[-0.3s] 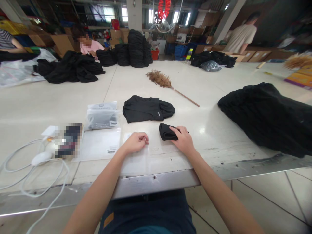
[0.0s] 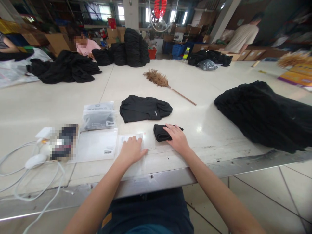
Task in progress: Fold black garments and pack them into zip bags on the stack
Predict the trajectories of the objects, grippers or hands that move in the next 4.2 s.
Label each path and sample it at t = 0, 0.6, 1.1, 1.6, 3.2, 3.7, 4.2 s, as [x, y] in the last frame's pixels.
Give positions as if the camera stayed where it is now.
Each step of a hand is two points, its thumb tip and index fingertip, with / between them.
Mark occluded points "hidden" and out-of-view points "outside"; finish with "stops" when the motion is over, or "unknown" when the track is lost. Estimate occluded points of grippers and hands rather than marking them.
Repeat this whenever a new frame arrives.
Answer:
folded black garment: [164, 133] [155, 154] [148, 166] [149, 160] [154, 145] stops
frosted zip bag: [131, 156] [136, 142] [142, 137] [141, 135] [149, 129] [153, 130] [150, 126]
left hand: [145, 148]/[142, 145] [145, 145]/[145, 146] [145, 146]/[151, 144] [144, 140]/[147, 140] [139, 138]/[134, 133] [144, 136]/[144, 142] [141, 137]/[142, 141]
right hand: [167, 137]/[163, 128] [162, 154]/[154, 151] [155, 163]/[148, 163] [156, 159]/[150, 147] [159, 144]/[156, 134] [160, 142]/[157, 131] [160, 141]/[153, 133]

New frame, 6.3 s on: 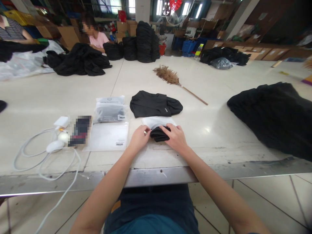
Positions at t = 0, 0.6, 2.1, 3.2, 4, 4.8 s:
folded black garment: [159, 134] [159, 134] [158, 132] [163, 133] [163, 130] [159, 127]
left hand: [150, 131]/[151, 132] [152, 133]/[154, 134] [147, 133]/[153, 125] [161, 138]/[164, 134] [163, 134]/[164, 133] [151, 134]/[152, 134]
right hand: [164, 135]/[160, 126] [166, 136]/[159, 130] [174, 130]/[170, 123] [170, 137]/[169, 138] [170, 138]/[166, 139] [162, 131]/[162, 122]

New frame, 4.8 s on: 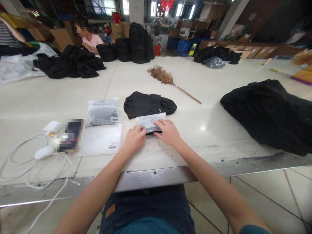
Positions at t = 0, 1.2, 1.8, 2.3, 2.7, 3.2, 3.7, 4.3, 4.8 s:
folded black garment: [152, 128] [155, 129] [149, 129] [151, 130] [156, 129] [151, 129] [151, 128] [151, 129] [153, 138]
frosted zip bag: [151, 124] [154, 127] [149, 128] [150, 129] [153, 129] [151, 128] [151, 128] [151, 129] [153, 138]
left hand: [144, 135]/[145, 135] [154, 130]/[156, 128] [139, 141]/[139, 142] [160, 125]/[159, 119] [155, 123]/[152, 116] [141, 138]/[143, 125] [139, 137]/[145, 125] [160, 136]/[162, 135] [132, 129]/[134, 129]
right hand: [155, 132]/[154, 123] [160, 137]/[161, 141] [166, 137]/[163, 138] [167, 137]/[165, 141] [166, 138]/[165, 141] [168, 136]/[168, 139] [166, 137]/[165, 139] [166, 136]/[167, 137] [173, 121]/[173, 123]

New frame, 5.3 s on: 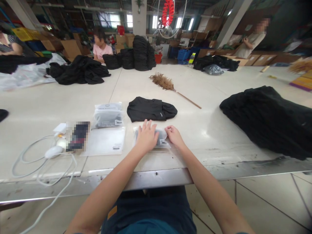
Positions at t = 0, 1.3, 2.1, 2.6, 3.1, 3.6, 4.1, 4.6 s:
folded black garment: [157, 137] [155, 140] [156, 140] [153, 140] [153, 141] [155, 138] [153, 138] [149, 136]
left hand: [157, 133]/[156, 125] [141, 133]/[139, 136] [146, 134]/[146, 136] [142, 133]/[143, 133] [141, 135]/[141, 134] [141, 129]/[141, 130] [138, 126]/[140, 125] [134, 125]/[135, 124]
right hand: [165, 129]/[166, 131] [170, 127]/[170, 127] [176, 131]/[176, 130] [166, 132]/[167, 131] [169, 132]/[170, 131] [166, 128]/[167, 130] [167, 129]/[167, 130] [164, 137]/[163, 134]

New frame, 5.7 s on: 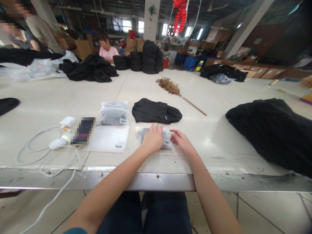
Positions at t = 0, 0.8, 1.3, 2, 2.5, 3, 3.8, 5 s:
folded black garment: [156, 137] [155, 139] [147, 124] [113, 108] stops
frosted zip bag: [155, 137] [155, 139] [147, 124] [113, 108] stops
black garment with white logo: [156, 111] [156, 111] [156, 111] [156, 111] [156, 112] [156, 124] [158, 116] [163, 145]
left hand: [161, 135]/[165, 130] [140, 129]/[140, 122] [128, 118]/[128, 114] [118, 146]/[119, 136] [140, 136]/[137, 127] [144, 134]/[145, 126] [145, 105]/[146, 105] [144, 131]/[144, 130]
right hand: [172, 134]/[170, 131] [168, 136]/[171, 141] [152, 124]/[152, 123] [129, 113]/[132, 112] [154, 122]/[151, 121] [157, 129]/[154, 127] [172, 110]/[169, 107] [172, 135]/[172, 136]

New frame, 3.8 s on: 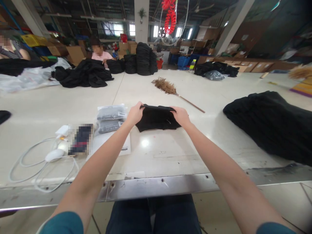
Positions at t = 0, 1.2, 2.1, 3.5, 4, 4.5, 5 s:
black garment with white logo: [157, 118] [166, 147] [168, 145] [167, 149] [164, 148] [162, 144] [158, 143]
left hand: [144, 107]/[145, 107] [145, 135]/[145, 133] [137, 150]/[146, 147] [166, 162]/[168, 158] [160, 154]/[163, 150] [161, 155]/[161, 147] [152, 137]/[152, 141]
right hand: [171, 110]/[168, 108] [173, 136]/[174, 136] [186, 158]/[183, 157] [158, 130]/[156, 129] [155, 128]/[158, 127] [162, 141]/[162, 138] [159, 139]/[159, 138]

